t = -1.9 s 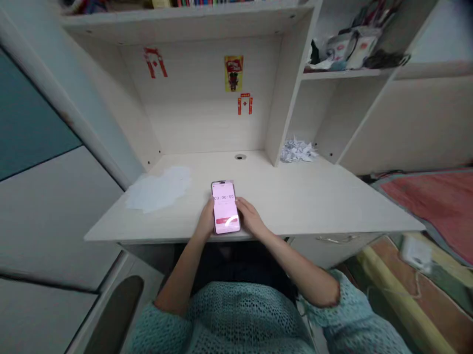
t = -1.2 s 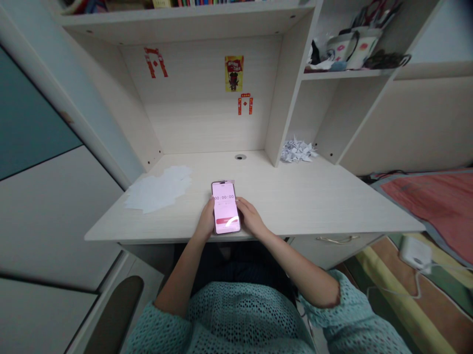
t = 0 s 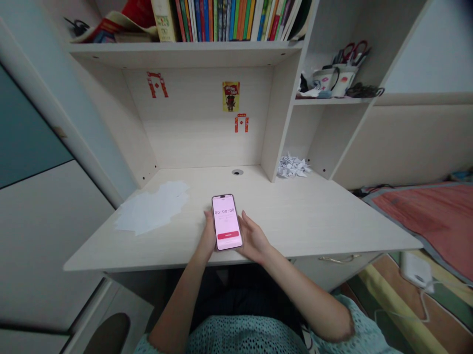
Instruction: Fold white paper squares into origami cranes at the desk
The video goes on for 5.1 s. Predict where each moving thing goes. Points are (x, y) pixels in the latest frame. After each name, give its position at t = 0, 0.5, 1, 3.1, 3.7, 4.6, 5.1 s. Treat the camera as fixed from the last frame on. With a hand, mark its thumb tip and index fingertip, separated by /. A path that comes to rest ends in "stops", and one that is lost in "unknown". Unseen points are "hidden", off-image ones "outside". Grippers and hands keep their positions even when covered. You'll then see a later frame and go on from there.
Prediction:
smartphone in a white case: (227, 221) (225, 224) (228, 225) (356, 211) stops
white paper square: hidden hidden hidden (192, 200) (223, 206) (222, 196) (223, 194)
left hand: (207, 209)/(226, 206) (209, 212)/(224, 212) (221, 220)/(225, 216) (194, 206)/(191, 197) (223, 208)/(224, 199) (222, 196)/(220, 189) (219, 192)/(220, 190)
right hand: (242, 212)/(226, 214) (238, 215)/(223, 217) (242, 216)/(225, 219) (307, 204)/(310, 197) (230, 195)/(230, 195) (232, 196)/(225, 185) (228, 195)/(227, 197)

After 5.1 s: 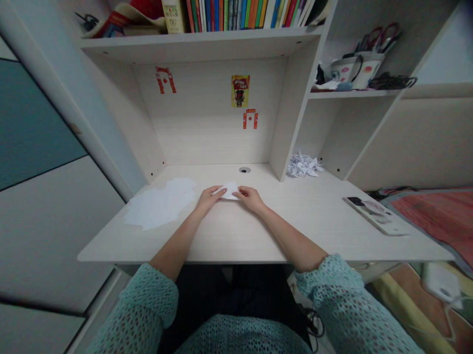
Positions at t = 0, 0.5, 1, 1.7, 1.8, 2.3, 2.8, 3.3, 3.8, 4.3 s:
left hand: (226, 189)/(226, 188) (226, 191)/(223, 182) (227, 192)/(225, 183) (225, 190)/(225, 184) (226, 191)/(225, 185) (221, 186)/(219, 181) (223, 186)/(220, 181) (225, 186)/(223, 180) (230, 190)/(229, 192) (231, 190)/(230, 193)
right hand: (234, 193)/(233, 195) (235, 190)/(234, 183) (235, 190)/(233, 183) (234, 192)/(232, 184) (235, 192)/(232, 185) (230, 189)/(230, 187) (227, 191)/(230, 197) (232, 191)/(231, 195) (240, 184)/(239, 189) (244, 182)/(243, 183)

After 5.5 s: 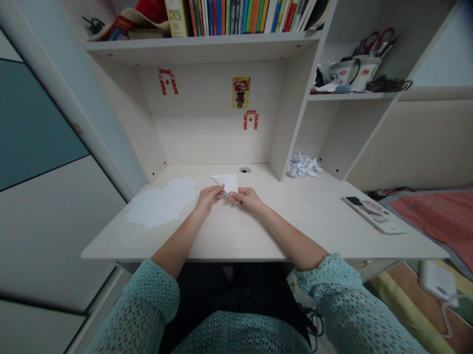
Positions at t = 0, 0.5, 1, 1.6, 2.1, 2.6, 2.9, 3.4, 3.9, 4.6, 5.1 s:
left hand: (224, 186)/(223, 188) (215, 182)/(214, 184) (212, 182)/(211, 186) (222, 184)/(217, 177) (225, 188)/(227, 188) (225, 187)/(228, 188) (226, 190)/(226, 187) (221, 186)/(224, 190) (218, 185)/(219, 193) (230, 192)/(226, 181) (228, 191)/(225, 179)
right hand: (229, 193)/(230, 197) (229, 194)/(230, 199) (228, 194)/(230, 200) (237, 189)/(233, 187) (233, 196)/(229, 188) (235, 193)/(233, 193) (238, 188)/(241, 192) (240, 192)/(239, 181) (239, 199)/(236, 188) (240, 186)/(239, 186) (236, 189)/(235, 184)

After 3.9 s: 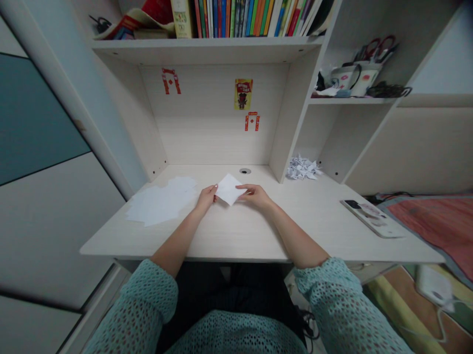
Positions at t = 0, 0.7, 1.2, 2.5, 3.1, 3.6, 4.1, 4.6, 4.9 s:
left hand: (219, 185)/(219, 193) (231, 192)/(227, 181) (229, 191)/(225, 180) (228, 190)/(225, 181) (225, 188)/(222, 180) (227, 188)/(222, 179) (232, 192)/(230, 193) (234, 191)/(232, 193) (236, 192)/(234, 194)
right hand: (239, 199)/(236, 188) (240, 186)/(239, 187) (236, 190)/(235, 184) (237, 190)/(234, 185) (230, 191)/(231, 197) (230, 192)/(232, 199) (241, 183)/(242, 192) (250, 178)/(248, 187) (255, 176)/(250, 185)

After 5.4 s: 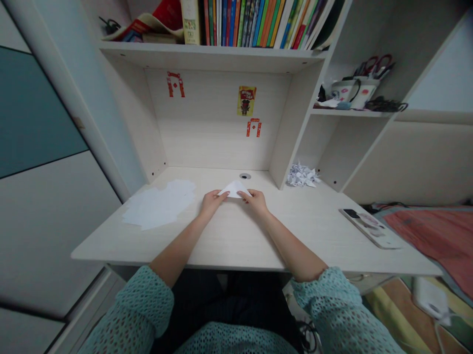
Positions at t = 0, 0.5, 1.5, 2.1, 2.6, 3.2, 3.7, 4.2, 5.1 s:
left hand: (230, 195)/(229, 195) (227, 193)/(227, 193) (216, 185)/(216, 187) (213, 185)/(213, 187) (207, 184)/(208, 186) (226, 190)/(229, 193) (224, 193)/(225, 192) (220, 193)/(222, 190) (229, 194)/(225, 184)
right hand: (240, 193)/(241, 199) (232, 197)/(232, 200) (230, 200)/(230, 203) (231, 200)/(230, 203) (233, 199)/(233, 203) (234, 199)/(236, 201) (245, 191)/(246, 186) (240, 197)/(237, 192) (239, 194)/(242, 188)

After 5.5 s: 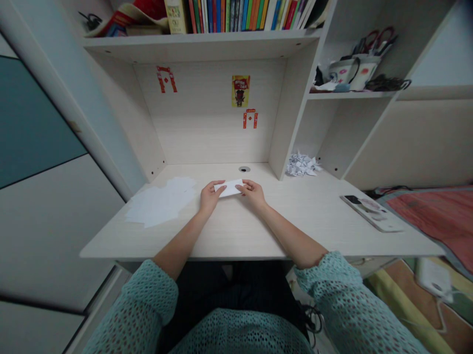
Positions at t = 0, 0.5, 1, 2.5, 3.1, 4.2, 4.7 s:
right hand: (238, 186)/(238, 182) (240, 184)/(239, 185) (241, 183)/(239, 185) (238, 185)/(237, 188) (229, 193)/(233, 199) (230, 193)/(231, 199) (232, 192)/(234, 195)

